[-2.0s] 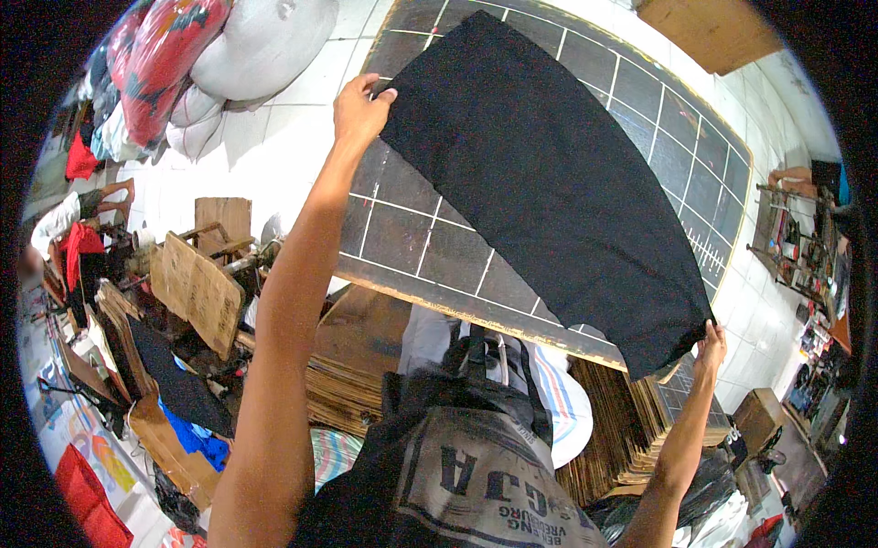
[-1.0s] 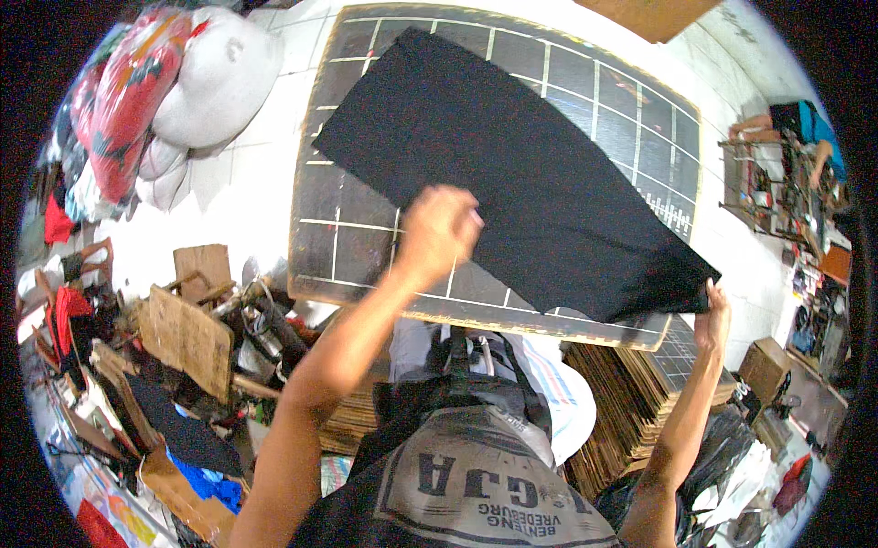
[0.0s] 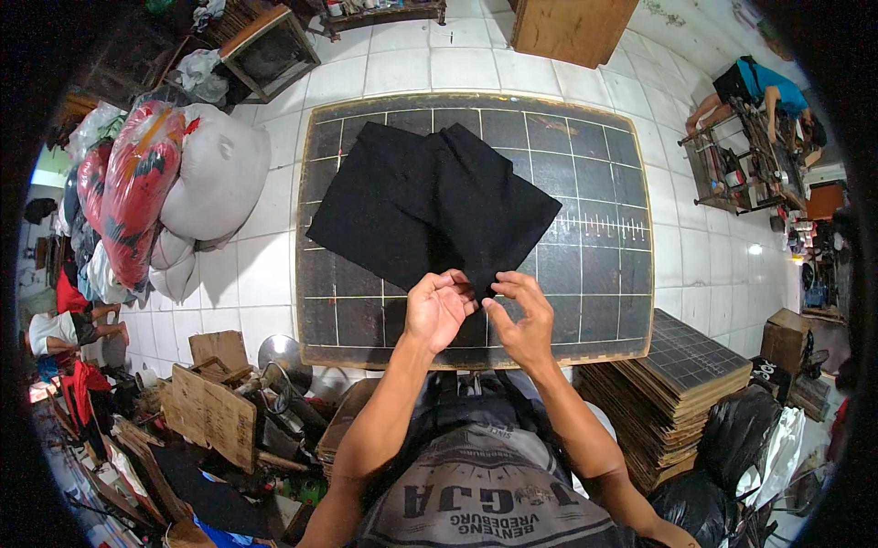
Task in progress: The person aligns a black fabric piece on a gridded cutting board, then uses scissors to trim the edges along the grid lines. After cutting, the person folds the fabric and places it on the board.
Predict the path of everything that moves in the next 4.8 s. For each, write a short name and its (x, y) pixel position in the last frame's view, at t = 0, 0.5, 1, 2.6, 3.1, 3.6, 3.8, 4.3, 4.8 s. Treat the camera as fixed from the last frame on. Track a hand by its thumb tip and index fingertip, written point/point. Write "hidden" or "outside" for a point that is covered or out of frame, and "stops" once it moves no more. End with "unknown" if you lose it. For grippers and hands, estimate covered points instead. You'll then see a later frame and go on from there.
black fabric piece: (439, 205) (433, 205) (432, 205) (514, 79) (644, 72) (530, 92) (497, 109) (469, 30) (472, 91)
left hand: (446, 276)/(466, 274) (458, 269)/(468, 273) (470, 270)/(474, 274) (104, 125)/(108, 116) unknown
right hand: (488, 304)/(496, 288) (483, 294)/(487, 284) (484, 288)/(489, 278) (777, 123)/(771, 115) unknown

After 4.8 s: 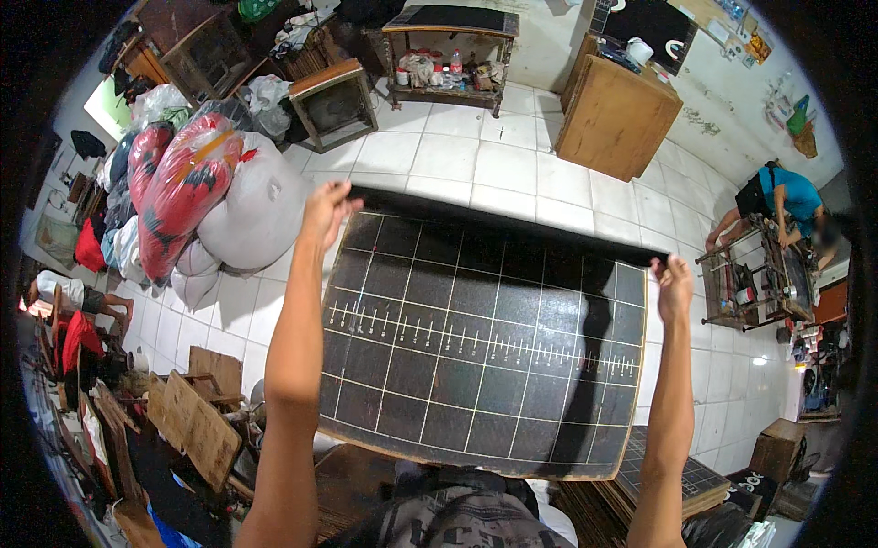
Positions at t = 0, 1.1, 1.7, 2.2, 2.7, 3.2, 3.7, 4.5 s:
black fabric piece: (501, 225) (508, 231) (502, 264) (495, 280) (524, 176) (504, 263) (498, 282) (501, 277)
left hand: (345, 181)/(349, 183) (358, 201)/(354, 192) (368, 287)/(366, 278) (350, 308)/(349, 300) (343, 141)/(336, 130) (372, 286)/(371, 273) (359, 322)/(354, 308) (345, 273)/(352, 261)
right hand: (673, 255)/(670, 260) (655, 258)/(660, 251) (612, 328)/(615, 320) (610, 355)/(611, 349) (683, 212)/(688, 203) (609, 331)/(608, 317) (601, 369)/(603, 351) (625, 335)/(622, 316)

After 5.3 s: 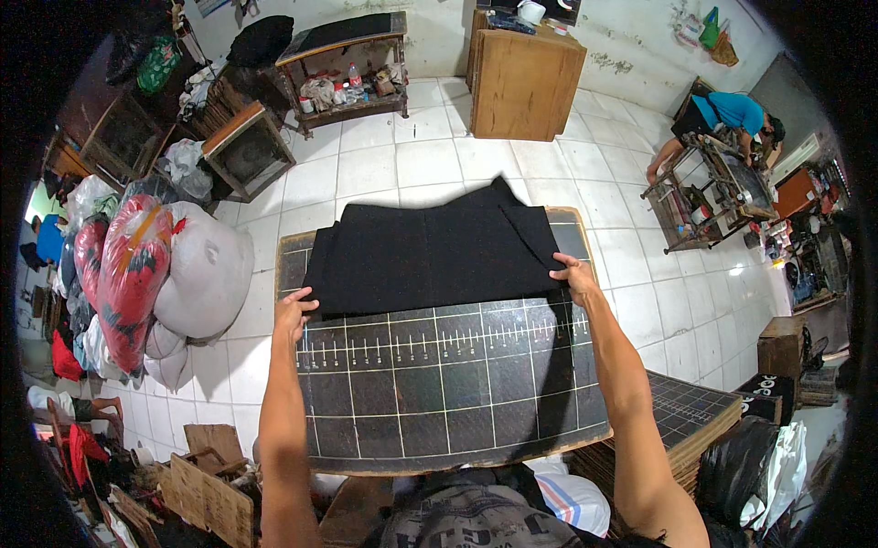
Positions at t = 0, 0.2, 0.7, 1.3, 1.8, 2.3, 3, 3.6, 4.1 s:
black fabric piece: (436, 253) (434, 261) (431, 290) (430, 307) (429, 319) (432, 324) (433, 333) stops
left hand: (316, 303)/(312, 288) (315, 318)/(310, 300) (317, 372)/(311, 352) (319, 413)/(311, 391) (318, 423)/(310, 401) (322, 431)/(313, 411) (320, 437)/(312, 416) stops
right hand: (552, 273)/(553, 253) (554, 288)/(555, 265) (564, 341)/(567, 313) (566, 378)/(569, 349) (566, 393)/(571, 363) (569, 402)/(573, 373) (567, 410)/(572, 381) (568, 415)/(573, 386) (570, 418)/(574, 387)

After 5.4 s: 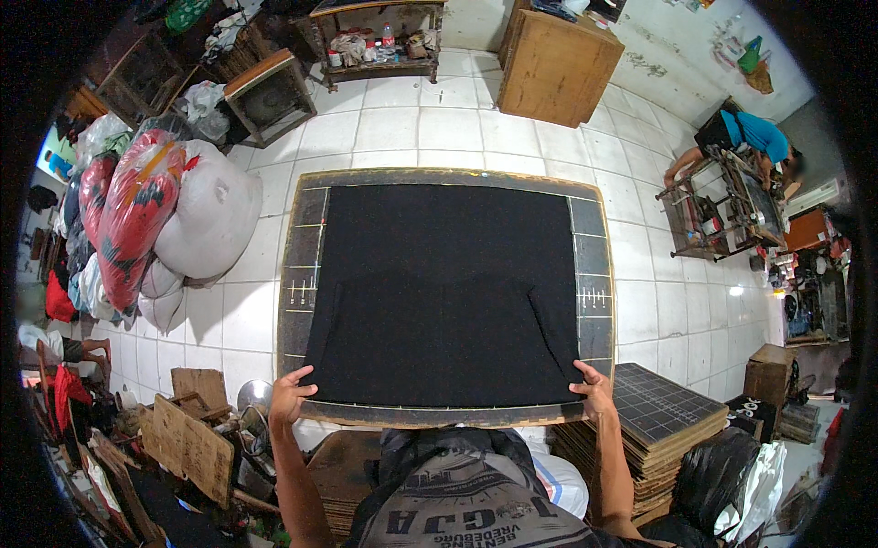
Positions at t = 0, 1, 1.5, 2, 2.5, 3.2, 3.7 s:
black fabric piece: (444, 290) (443, 292) (442, 290) (448, 291) (451, 292) (442, 324) (444, 307)
left hand: (315, 390)/(312, 368) (325, 394)/(321, 372) (332, 392)/(326, 369) (345, 289)/(336, 263) (355, 380)/(357, 376) (372, 471)/(367, 462) (368, 447)/(366, 441)
right hand: (570, 391)/(576, 362) (574, 389)/(578, 360) (575, 388)/(579, 358) (521, 298)/(529, 274) (526, 371)/(534, 365) (506, 474)/(505, 462) (495, 459)/(497, 449)

